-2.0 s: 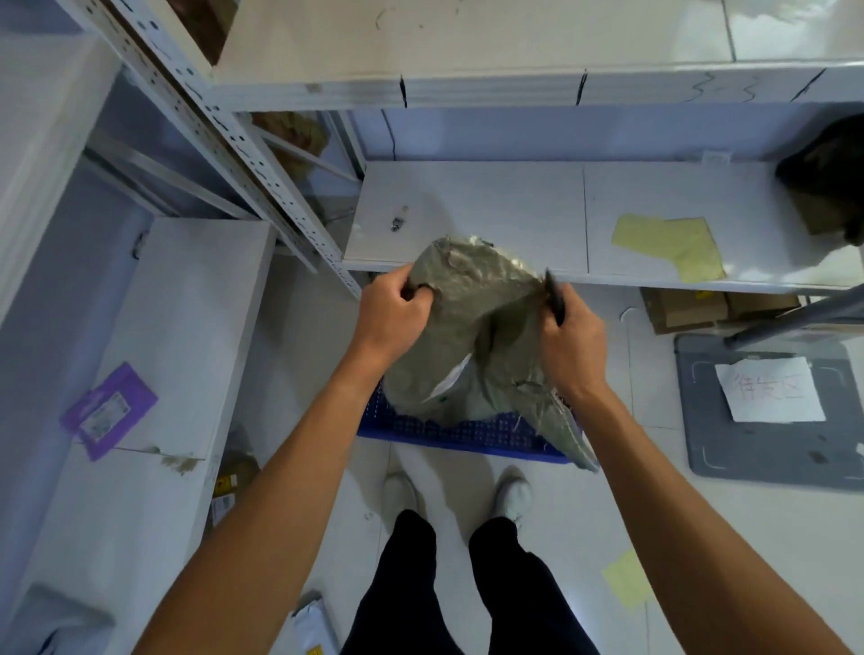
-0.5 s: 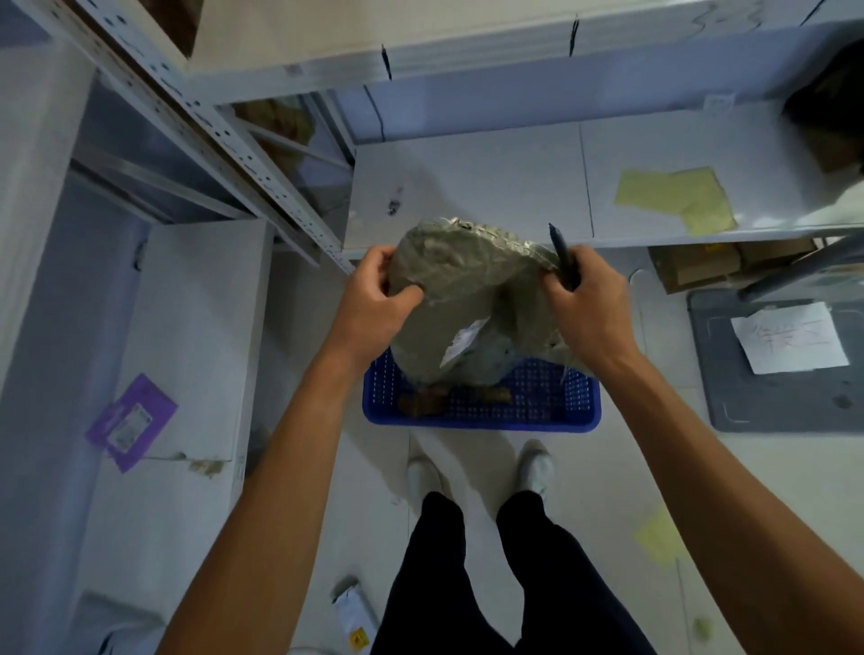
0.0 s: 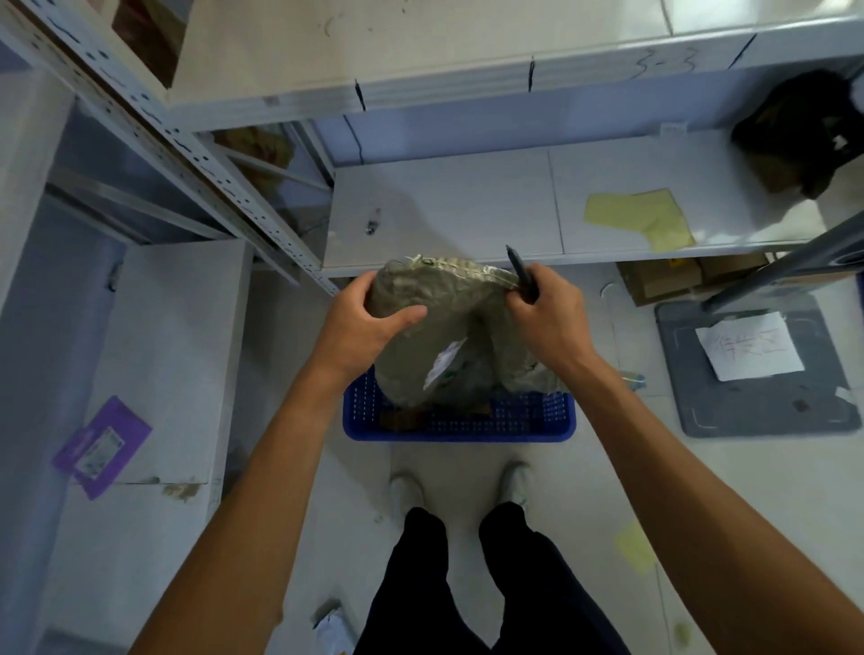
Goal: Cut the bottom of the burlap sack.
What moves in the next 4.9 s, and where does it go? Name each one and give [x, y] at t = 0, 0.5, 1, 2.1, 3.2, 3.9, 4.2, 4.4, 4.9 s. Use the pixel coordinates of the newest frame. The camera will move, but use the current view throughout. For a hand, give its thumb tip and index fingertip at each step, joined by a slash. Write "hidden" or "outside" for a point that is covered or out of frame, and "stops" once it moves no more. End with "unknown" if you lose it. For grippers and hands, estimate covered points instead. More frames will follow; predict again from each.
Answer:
gray-green burlap sack: [456, 335] [455, 313] [433, 274] [310, 369] [390, 345] [387, 336] [393, 332] [369, 339] [318, 379]
black pen-shaped cutter: [522, 275] [542, 218] [572, 197] [585, 264] [613, 130] [548, 121] [509, 26] [545, 32] outside
left hand: [426, 305]/[408, 278] [410, 218]/[407, 201] [302, 91]/[311, 45] outside [248, 178]/[230, 155] [373, 228]/[348, 130] [250, 171]/[256, 94] [198, 190]/[214, 137] [15, 166]/[45, 104]
right hand: [511, 287]/[510, 281] [517, 241]/[523, 224] [539, 233]/[557, 219] [591, 275]/[579, 293] [555, 154]/[535, 135] [481, 133]/[484, 137] [459, 61]/[542, 74] [490, 108]/[574, 46] [580, 37]/[587, 93]

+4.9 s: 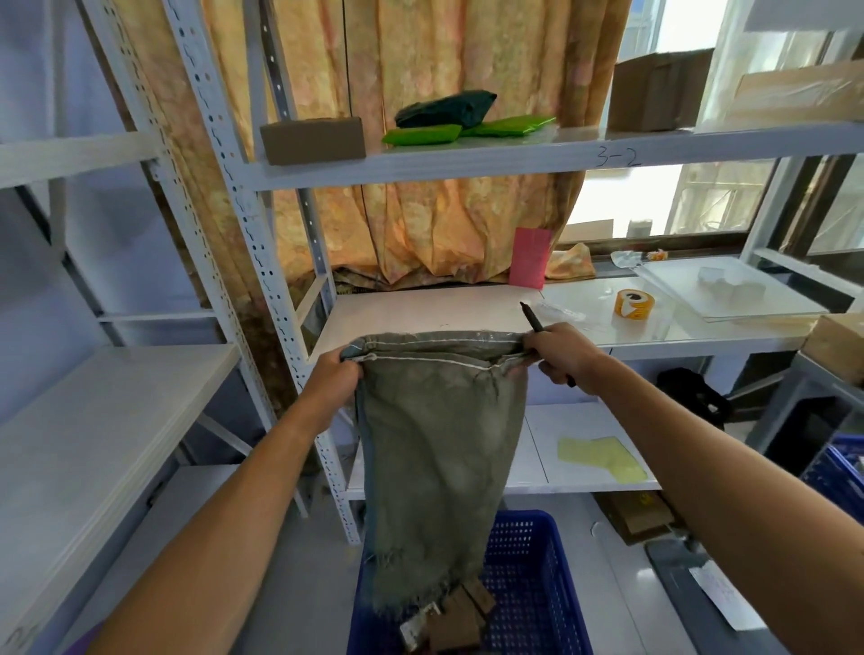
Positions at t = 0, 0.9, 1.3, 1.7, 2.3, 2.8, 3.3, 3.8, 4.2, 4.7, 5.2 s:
gray-green burlap sack: [435, 459] [427, 445] [430, 438] [458, 449] [445, 411] [444, 468] [461, 471] [445, 463] [437, 487] [438, 465] [422, 463]
black pen-shaped cutter: [543, 338] [492, 353] [485, 338] [501, 330] [489, 377] [493, 378] [487, 356] [487, 391] [492, 391] [497, 390] [490, 381]
left hand: [355, 367]/[371, 352] [364, 348]/[384, 335] [382, 345]/[401, 337] [458, 350]/[449, 332] [409, 318]/[421, 312] [382, 318]/[385, 352] [432, 396]/[421, 384] [386, 356]/[394, 363] [365, 380]/[376, 391] [347, 379]/[371, 395] [395, 419]/[330, 365]
right hand: [525, 344]/[530, 356] [462, 375]/[488, 324] [477, 349]/[496, 368] [477, 319]/[472, 335] [450, 392]/[483, 353] [462, 380]/[472, 389] [463, 355]/[469, 359] [451, 402]/[484, 373] [452, 401]/[457, 419] [463, 391]/[469, 392] [466, 385]/[470, 356]

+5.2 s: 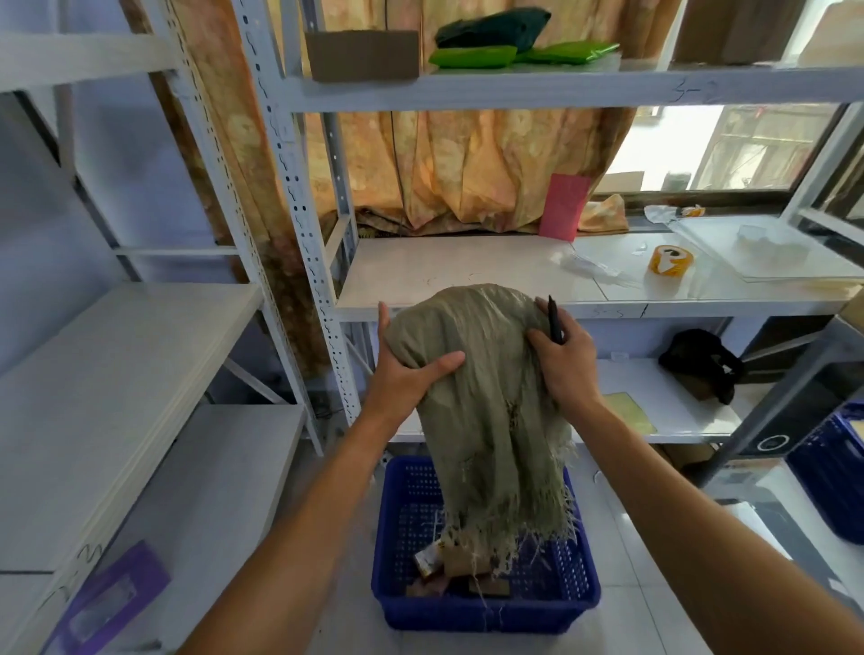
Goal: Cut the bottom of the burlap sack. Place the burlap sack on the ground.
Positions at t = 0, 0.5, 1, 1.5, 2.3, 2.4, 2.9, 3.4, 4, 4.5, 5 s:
gray-green burlap sack: [486, 405] [477, 425] [500, 428] [596, 424] [642, 408] [649, 415] [674, 454] [635, 532] [628, 561] [625, 551] [625, 551]
black pen-shaped cutter: [556, 327] [558, 356] [563, 359] [652, 390] [687, 397] [689, 405] [703, 453] [660, 530] [658, 555] [680, 539] [693, 483]
left hand: [467, 361]/[389, 305] [438, 374]/[429, 361] [460, 337]/[471, 355] [541, 379]/[543, 395] [651, 422]/[595, 400] [655, 431]/[611, 411] [665, 460]/[658, 460] [644, 529]/[613, 525] [633, 563]/[592, 549] [654, 535]/[622, 530] [670, 475]/[672, 488]
right hand: [532, 330]/[535, 301] [523, 364]/[519, 340] [524, 372]/[580, 335] [629, 395]/[631, 404] [655, 390]/[670, 395] [657, 401]/[680, 400] [688, 454]/[699, 443] [650, 535]/[653, 526] [645, 557]/[659, 564] [682, 542]/[684, 554] [681, 472]/[683, 485]

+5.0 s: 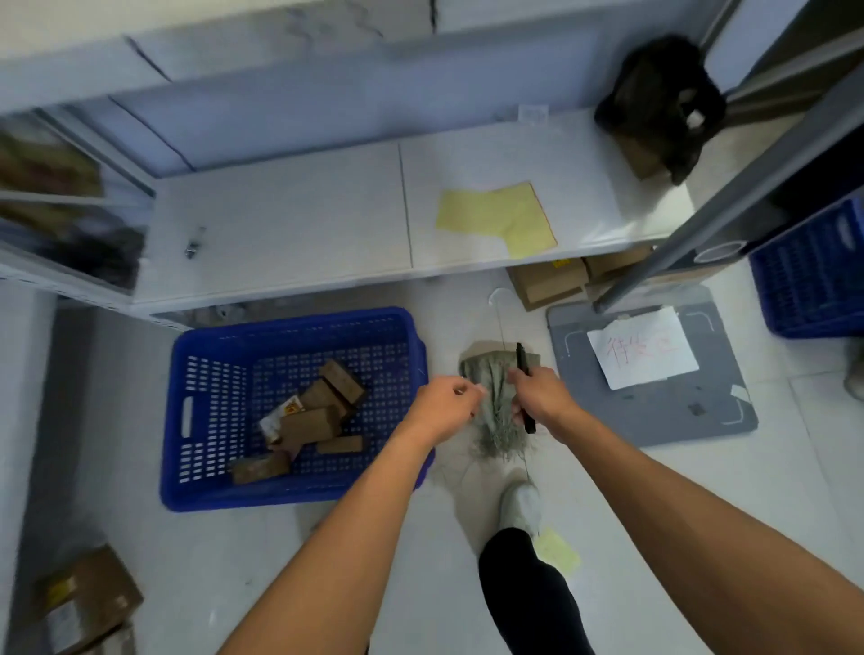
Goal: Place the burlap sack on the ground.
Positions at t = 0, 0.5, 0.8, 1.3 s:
black pen-shaped cutter: [525, 386] [239, 374] [135, 357] [189, 319]
left hand: [481, 388]/[482, 406] [190, 402]/[213, 419] [91, 370]/[125, 385] [177, 314]/[186, 321]
right hand: [514, 368]/[509, 392] [250, 383]/[244, 399] [147, 353]/[140, 371] [194, 322]/[208, 317]

